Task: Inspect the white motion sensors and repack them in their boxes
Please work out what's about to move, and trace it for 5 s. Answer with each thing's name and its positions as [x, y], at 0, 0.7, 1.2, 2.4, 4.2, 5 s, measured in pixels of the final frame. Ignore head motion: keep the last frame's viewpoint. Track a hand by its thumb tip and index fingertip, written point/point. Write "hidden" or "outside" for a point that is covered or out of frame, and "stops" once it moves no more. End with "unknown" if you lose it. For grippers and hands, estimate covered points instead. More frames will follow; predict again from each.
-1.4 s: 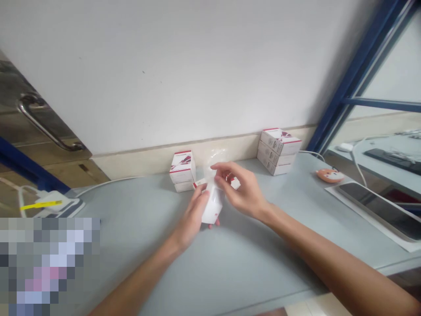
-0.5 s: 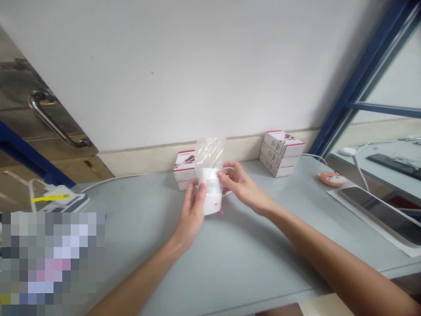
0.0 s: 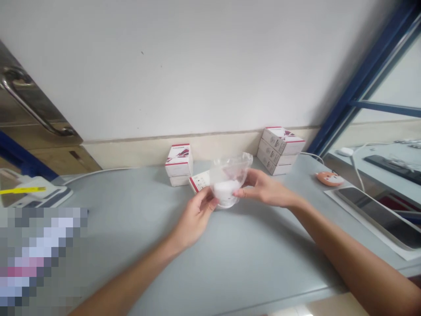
white motion sensor in clear bag: [226, 190] [223, 189] [223, 192] [199, 182] hidden [202, 176]
left hand: [220, 199]/[223, 186] [221, 205]/[222, 192] [223, 205]/[222, 190] [202, 181]/[205, 173] unknown
right hand: [233, 197]/[228, 184] [230, 209]/[223, 193] [226, 212]/[222, 205] [222, 188]/[228, 200] unknown

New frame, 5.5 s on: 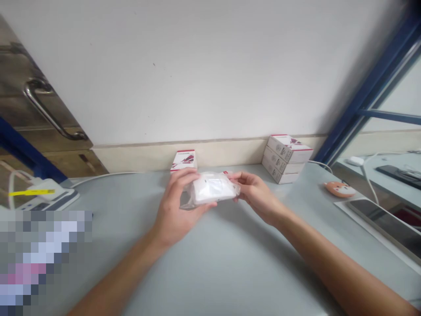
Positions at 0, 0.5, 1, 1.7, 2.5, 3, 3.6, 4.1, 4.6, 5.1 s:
white motion sensor in clear bag: [212, 189] [210, 192] [212, 193] [215, 183] [201, 195] [245, 168] [237, 165] [233, 161] [235, 164] hidden
red and white sensor box: [226, 183] [226, 183] [226, 183] [226, 183] [226, 183] [217, 189] [214, 191] [212, 185] [213, 187] [211, 181]
left hand: [214, 207]/[197, 180] [203, 184]/[201, 181] [199, 186]/[210, 183] [196, 178]/[207, 196] [186, 173]/[201, 181] [206, 205]/[207, 194] [204, 209]/[205, 201] [206, 202]/[204, 199] [206, 203]/[205, 200] [211, 204]/[206, 192]
right hand: [228, 184]/[228, 184] [227, 181]/[232, 188] [234, 176]/[233, 181] [236, 178]/[236, 163] [206, 225]/[200, 189] [239, 177]/[242, 163] [234, 182]/[236, 166] [240, 174]/[237, 163] [239, 173]/[242, 157] [224, 184]/[229, 164]

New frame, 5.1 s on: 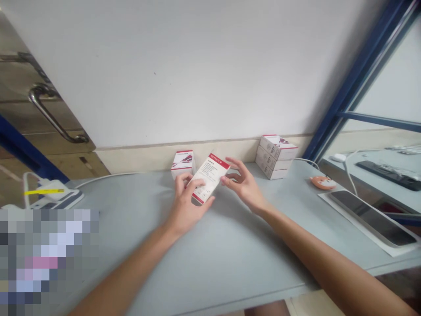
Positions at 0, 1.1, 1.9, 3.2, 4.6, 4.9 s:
red and white sensor box: [209, 178] [217, 190] [220, 193] [202, 183] [197, 168] [197, 168]
red and white sensor box: [278, 147] [278, 147] [278, 147] [278, 147] [260, 145] [216, 180]
left hand: [209, 198]/[205, 187] [212, 197]/[214, 183] [215, 199]/[211, 177] [189, 180]/[174, 164] [202, 185]/[192, 171] [210, 189]/[211, 181]
right hand: [220, 178]/[225, 162] [220, 184]/[226, 164] [225, 183]/[225, 182] [216, 192]/[213, 176] [271, 150]/[269, 146] [239, 175]/[219, 182]

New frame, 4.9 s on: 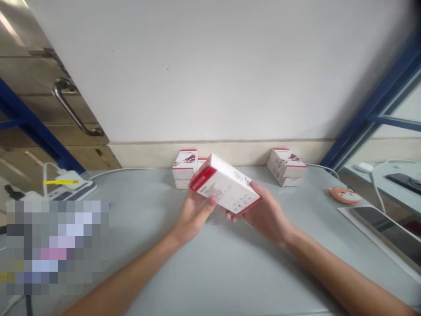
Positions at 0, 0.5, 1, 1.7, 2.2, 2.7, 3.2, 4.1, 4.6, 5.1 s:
red and white sensor box: [225, 186] [231, 208] [248, 212] [227, 205] [222, 198] [219, 192] [223, 193] [216, 190] [225, 189] [230, 200]
small white mounting bracket: hidden hidden hidden hidden hidden [231, 196] [235, 195] [245, 192] hidden hidden
left hand: [217, 195]/[219, 185] [232, 213]/[223, 195] [240, 233]/[242, 214] [230, 219]/[221, 202] [222, 209]/[226, 216] [221, 205]/[221, 207] [224, 204]/[222, 207] [221, 200]/[216, 197] [221, 206]/[226, 207] [225, 214]/[240, 222]
right hand: [249, 182]/[227, 186] [240, 202]/[234, 188] [255, 177]/[254, 193] [254, 201]/[249, 198] [236, 208]/[233, 199] [254, 178]/[257, 180] [254, 197]/[246, 188] [252, 188]/[252, 187] [245, 193]/[241, 192] [241, 191]/[240, 189]

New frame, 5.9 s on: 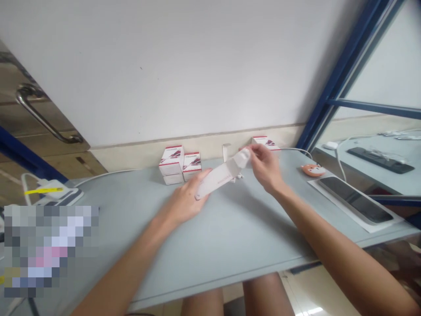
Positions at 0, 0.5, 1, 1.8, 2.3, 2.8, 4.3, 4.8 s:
red and white sensor box: [216, 179] [225, 156] [228, 158] [224, 160] stops
white motion sensor: [239, 161] [263, 146] [248, 159] [210, 173] [205, 189] [210, 190] [213, 197] [213, 198]
clear plastic bag: [243, 157] [272, 143] [252, 156] [210, 159] [216, 138] hidden hidden hidden
left hand: [205, 192]/[209, 171] [212, 168]/[220, 151] [221, 166]/[227, 151] [203, 177]/[218, 178] [212, 187]/[217, 191] [201, 182]/[220, 183] [208, 190]/[220, 204] [208, 191]/[219, 206]
right hand: [248, 148]/[247, 152] [293, 135]/[293, 141] [267, 144]/[268, 151] [213, 144]/[221, 146] [223, 129]/[225, 129] [217, 167]/[220, 182] [261, 135]/[255, 139] [261, 133]/[255, 138]

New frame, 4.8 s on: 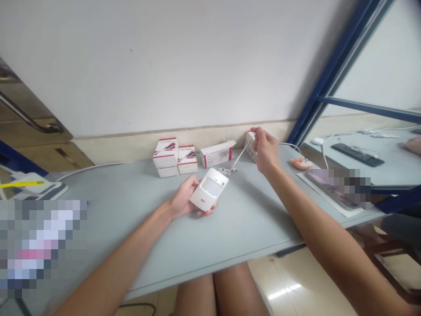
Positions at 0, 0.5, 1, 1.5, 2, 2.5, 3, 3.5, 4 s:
left hand: [204, 183]/[215, 197] [202, 184]/[214, 198] [201, 184]/[215, 198] [203, 184]/[212, 204] [202, 186]/[212, 205] [205, 180]/[216, 200] [205, 179]/[215, 199] [203, 176]/[212, 195] [200, 176]/[209, 189]
right hand: [257, 127]/[250, 132] [252, 126]/[255, 140] [251, 128]/[256, 140] [276, 115]/[276, 126] [264, 121]/[264, 126] [260, 127]/[265, 126] [255, 130]/[260, 131] [244, 136]/[247, 140] [224, 157]/[226, 164]

